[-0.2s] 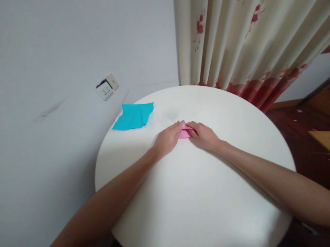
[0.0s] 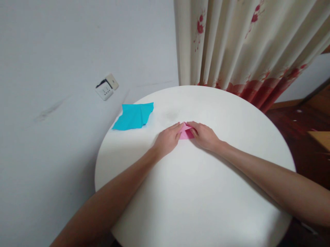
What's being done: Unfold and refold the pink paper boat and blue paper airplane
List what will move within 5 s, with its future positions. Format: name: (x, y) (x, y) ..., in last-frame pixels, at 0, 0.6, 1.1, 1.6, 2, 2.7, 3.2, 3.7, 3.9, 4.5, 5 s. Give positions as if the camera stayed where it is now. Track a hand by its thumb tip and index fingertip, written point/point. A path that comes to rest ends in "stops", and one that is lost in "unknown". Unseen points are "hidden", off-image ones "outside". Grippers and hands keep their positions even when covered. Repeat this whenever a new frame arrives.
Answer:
pink folded paper: (185, 132) (185, 130) (184, 128) (184, 128) (188, 126) (183, 127) (185, 131) (186, 125) (186, 125) (182, 127) (180, 127)
left hand: (180, 132)/(185, 124) (179, 129)/(182, 122) (178, 129)/(179, 121) (176, 129)/(176, 122) (185, 128)/(168, 109) (176, 125)/(176, 132) (176, 124)/(180, 122) (171, 123)/(180, 119) (174, 118)/(175, 113) (184, 128)/(184, 126) (181, 126)/(180, 124)
right hand: (192, 129)/(186, 127) (192, 127)/(185, 123) (193, 126)/(188, 119) (192, 127)/(187, 120) (197, 119)/(190, 120) (191, 125)/(189, 132) (196, 126)/(187, 124) (201, 119)/(191, 118) (195, 120)/(190, 119) (187, 127)/(187, 119) (183, 135)/(186, 140)

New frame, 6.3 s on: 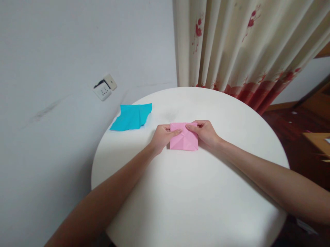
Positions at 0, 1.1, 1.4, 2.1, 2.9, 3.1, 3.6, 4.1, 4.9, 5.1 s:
pink folded paper: (184, 137) (182, 127) (182, 127) (186, 122) (182, 129) (181, 130) (184, 125) (185, 127) (182, 138) (185, 145)
left hand: (184, 131)/(183, 129) (185, 132)/(183, 129) (183, 129)/(182, 130) (180, 126)/(180, 129) (174, 121)/(175, 123) (173, 120)/(172, 122) (178, 125)/(172, 116) (178, 126)/(175, 120) (184, 133)/(182, 132) (186, 138)/(183, 140)
right hand: (186, 126)/(191, 130) (184, 131)/(185, 133) (184, 132)/(188, 135) (187, 127)/(193, 131) (183, 135)/(186, 139) (182, 137)/(185, 139) (183, 131)/(185, 134) (187, 124)/(188, 128) (184, 132)/(187, 135) (184, 130)/(186, 133)

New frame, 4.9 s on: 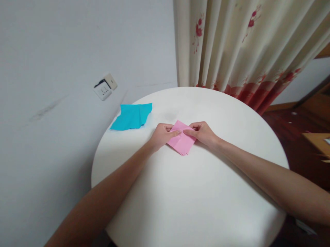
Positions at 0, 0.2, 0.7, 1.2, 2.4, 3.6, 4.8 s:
pink folded paper: (182, 138) (185, 144) (186, 151) (184, 130) (184, 125) (184, 122) (182, 127)
left hand: (184, 132)/(181, 132) (186, 138)/(183, 140) (188, 143)/(183, 146) (184, 130)/(182, 125) (181, 131)/(178, 126) (184, 134)/(180, 120) (176, 123)/(175, 123)
right hand: (184, 132)/(187, 134) (184, 130)/(186, 133) (184, 130)/(186, 135) (186, 126)/(192, 131) (192, 122)/(190, 124) (192, 121)/(189, 121) (189, 121)/(191, 126)

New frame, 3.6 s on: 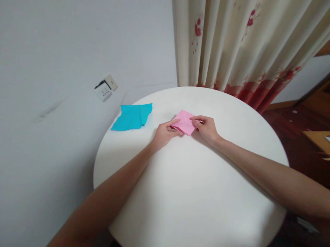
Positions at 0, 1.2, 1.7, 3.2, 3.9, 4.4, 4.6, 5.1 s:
pink folded paper: (185, 122) (182, 127) (184, 131) (185, 132) (180, 125) (183, 128) (183, 128) (185, 124)
left hand: (184, 134)/(180, 120) (176, 122)/(175, 122) (180, 126)/(181, 126) (182, 129)/(181, 135) (175, 122)/(175, 126) (179, 124)/(178, 130) (181, 125)/(179, 129) (174, 121)/(175, 120)
right hand: (192, 121)/(189, 120) (189, 121)/(191, 126) (186, 126)/(189, 118) (184, 133)/(188, 135) (191, 117)/(192, 129) (188, 122)/(189, 128) (186, 126)/(190, 130) (189, 122)/(193, 126)

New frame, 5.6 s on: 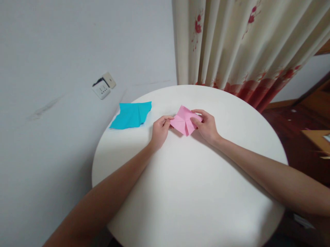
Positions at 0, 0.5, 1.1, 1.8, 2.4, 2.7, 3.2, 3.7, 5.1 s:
pink folded paper: (185, 121) (184, 119) (187, 127) (186, 139) (180, 128) (178, 134) (178, 134) (178, 136) (181, 128)
left hand: (172, 118)/(174, 119) (177, 121)/(174, 117) (182, 128)/(181, 129) (189, 139)/(186, 144) (181, 123)/(183, 128) (176, 119)/(182, 120) (180, 122)/(181, 122) (179, 122)/(180, 122) (182, 124)/(181, 131)
right hand: (191, 118)/(191, 111) (190, 120)/(189, 113) (190, 119)/(195, 121) (189, 118)/(195, 130) (183, 124)/(190, 135) (182, 128)/(190, 137) (182, 128)/(189, 137) (180, 130)/(188, 139) (183, 123)/(187, 131)

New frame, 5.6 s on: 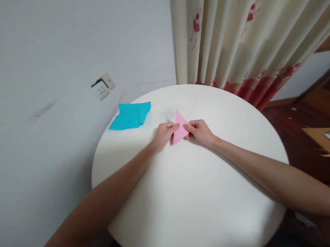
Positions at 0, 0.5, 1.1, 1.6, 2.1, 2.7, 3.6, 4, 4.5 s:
pink folded paper: (180, 128) (179, 131) (180, 131) (179, 140) (182, 125) stops
left hand: (181, 125)/(180, 131) (178, 122)/(178, 131) (182, 126)/(182, 131) (173, 118)/(176, 122) (178, 122)/(183, 126) (180, 123)/(184, 127) (182, 126)/(185, 127) stops
right hand: (182, 124)/(186, 134) (181, 127)/(187, 136) (182, 126)/(187, 136) (180, 133)/(190, 142) (185, 120)/(190, 131) (185, 121)/(190, 131) (182, 126)/(185, 130) stops

